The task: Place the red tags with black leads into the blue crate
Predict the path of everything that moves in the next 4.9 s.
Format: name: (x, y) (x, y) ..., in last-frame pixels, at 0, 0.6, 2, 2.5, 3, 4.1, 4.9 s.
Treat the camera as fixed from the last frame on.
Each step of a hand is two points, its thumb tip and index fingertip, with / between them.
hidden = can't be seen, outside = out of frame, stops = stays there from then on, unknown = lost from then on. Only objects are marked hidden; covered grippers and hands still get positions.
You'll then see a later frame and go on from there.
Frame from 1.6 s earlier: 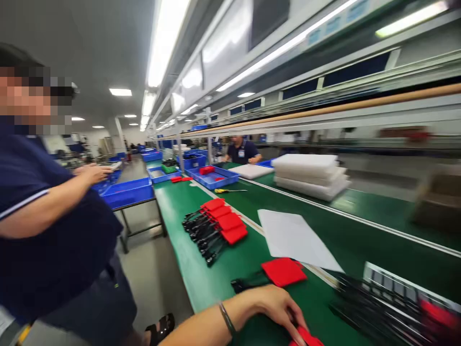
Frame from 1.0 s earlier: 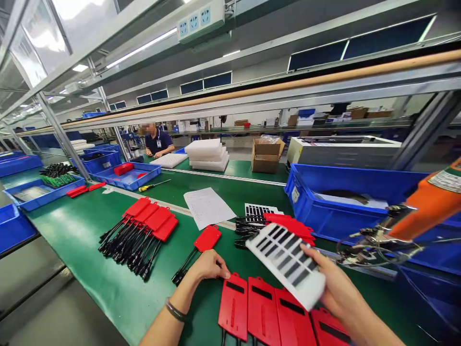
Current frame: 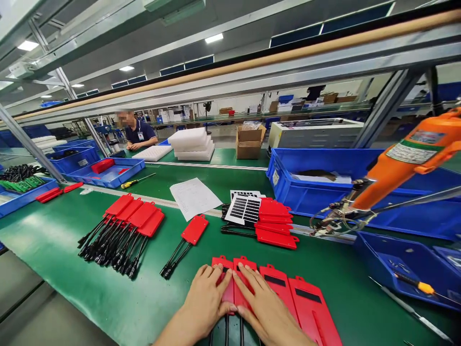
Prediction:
red tag with black leads: (246, 282) (251, 291) (252, 306) (255, 308) (238, 284) (246, 278) (245, 280)
red tag with black leads: (278, 292) (276, 297) (278, 300) stops
red tag with black leads: (314, 311) (319, 304) (318, 309) (318, 309) (318, 307) (307, 305) (304, 301)
left hand: (239, 309)/(235, 274) (243, 293)/(246, 276) (248, 287)/(246, 257) (255, 288)/(252, 264) (234, 262)/(239, 246) (249, 281)/(269, 275) (244, 323)/(249, 287)
right hand: (239, 304)/(232, 275) (303, 315)/(282, 286) (253, 309)/(253, 277) (264, 287)/(254, 275) (274, 330)/(265, 264) (309, 325)/(296, 287) (297, 338)/(283, 303)

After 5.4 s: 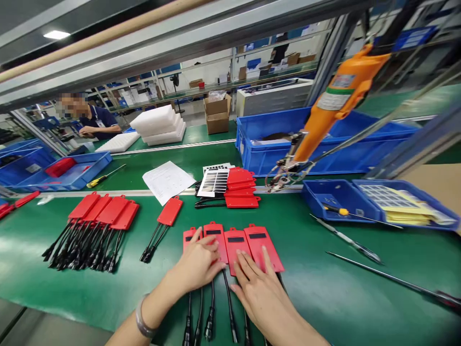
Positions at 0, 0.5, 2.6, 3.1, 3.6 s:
red tag with black leads: (238, 251) (241, 254) hidden outside outside
left hand: (223, 267)/(223, 260) (182, 270)/(199, 258) unknown
right hand: (232, 285)/(231, 267) (277, 284)/(268, 265) unknown

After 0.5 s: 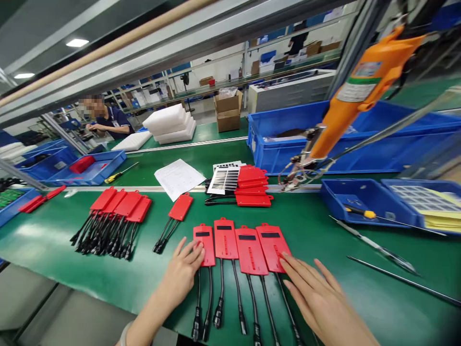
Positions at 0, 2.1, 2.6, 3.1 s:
red tag with black leads: (251, 250) hidden outside hidden

